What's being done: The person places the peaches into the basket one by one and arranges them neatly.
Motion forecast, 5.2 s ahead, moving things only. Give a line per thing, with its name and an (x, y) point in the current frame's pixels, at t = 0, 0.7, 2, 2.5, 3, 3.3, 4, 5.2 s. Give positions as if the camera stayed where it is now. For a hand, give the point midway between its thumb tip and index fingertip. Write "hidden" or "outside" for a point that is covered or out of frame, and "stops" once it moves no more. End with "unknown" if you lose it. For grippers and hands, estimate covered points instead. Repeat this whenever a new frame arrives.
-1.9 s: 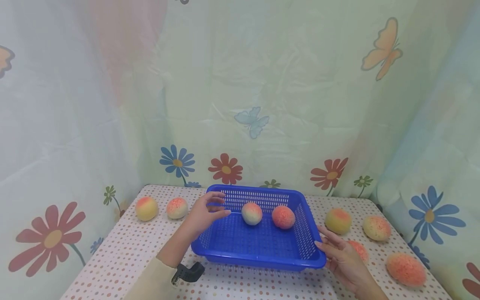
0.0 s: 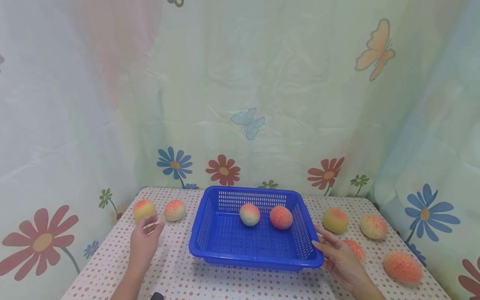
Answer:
yellow peach with red top: (144, 210) (144, 210) (144, 210) (144, 210) (144, 210) (144, 210) (146, 209) (155, 207)
left hand: (169, 219) (155, 214) (149, 209) (151, 208) (151, 208) (151, 208) (153, 208) (164, 206)

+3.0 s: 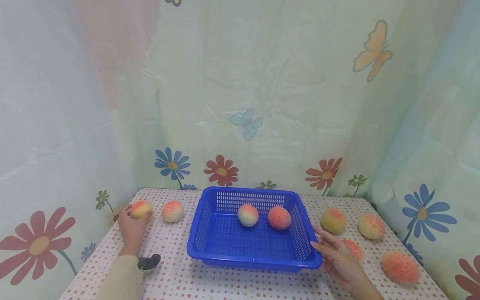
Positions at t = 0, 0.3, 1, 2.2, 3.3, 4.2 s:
yellow peach with red top: (141, 211) (141, 211) (143, 210) (152, 208) (178, 200) (198, 196)
left hand: (149, 209) (149, 210) (151, 210) (162, 207) (188, 198) (209, 194)

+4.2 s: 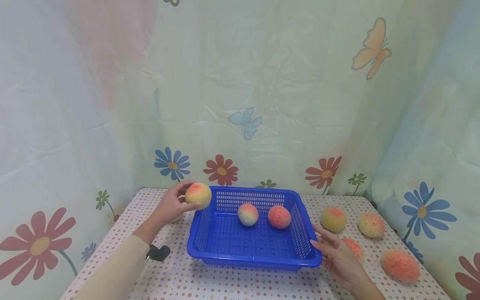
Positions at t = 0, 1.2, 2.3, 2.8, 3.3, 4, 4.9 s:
yellow peach with red top: (198, 196) (217, 200) (221, 209) (222, 210) (223, 215) stops
left hand: (209, 193) (229, 198) (235, 207) (235, 208) (235, 210) (235, 210) (215, 197)

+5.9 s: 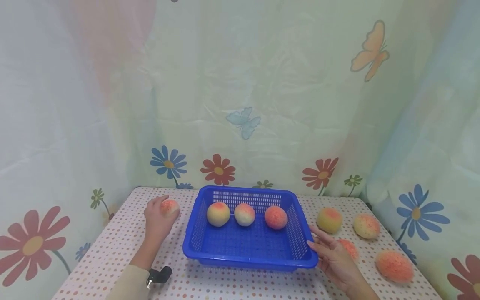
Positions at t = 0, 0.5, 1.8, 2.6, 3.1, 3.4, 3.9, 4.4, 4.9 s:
pale peach with pink speckles: (169, 208) (170, 209) (168, 210) (167, 211) (168, 214) (169, 215) (170, 217) (174, 218) (179, 217)
left hand: (183, 203) (181, 207) (178, 208) (177, 210) (178, 212) (179, 213) (181, 215) (186, 215) (192, 214)

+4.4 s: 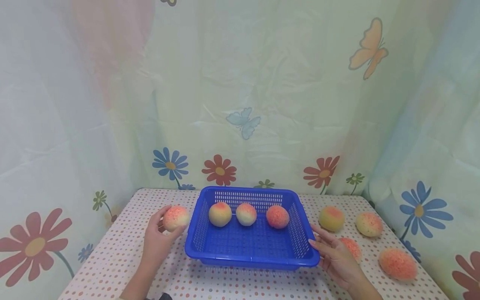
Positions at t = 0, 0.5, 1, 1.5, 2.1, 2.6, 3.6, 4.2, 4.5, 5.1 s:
pale peach with pink speckles: (176, 218) (181, 218) (192, 215) (204, 213) (220, 215) (234, 216) (262, 220) (275, 220) (278, 222) (281, 224)
left hand: (187, 216) (193, 214) (204, 211) (215, 210) (231, 212) (246, 212) (273, 216) (287, 216) (290, 218) (293, 220)

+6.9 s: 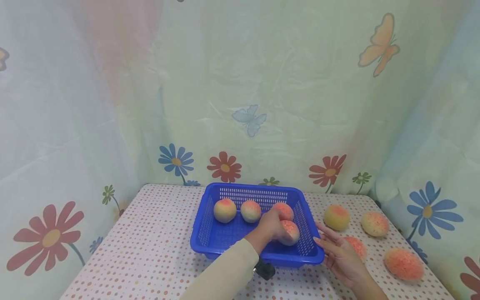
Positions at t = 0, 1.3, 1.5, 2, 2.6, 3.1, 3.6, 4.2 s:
left hand: (299, 229) (290, 218) (287, 219) (278, 221) (254, 223) (226, 217) (206, 211) (204, 213)

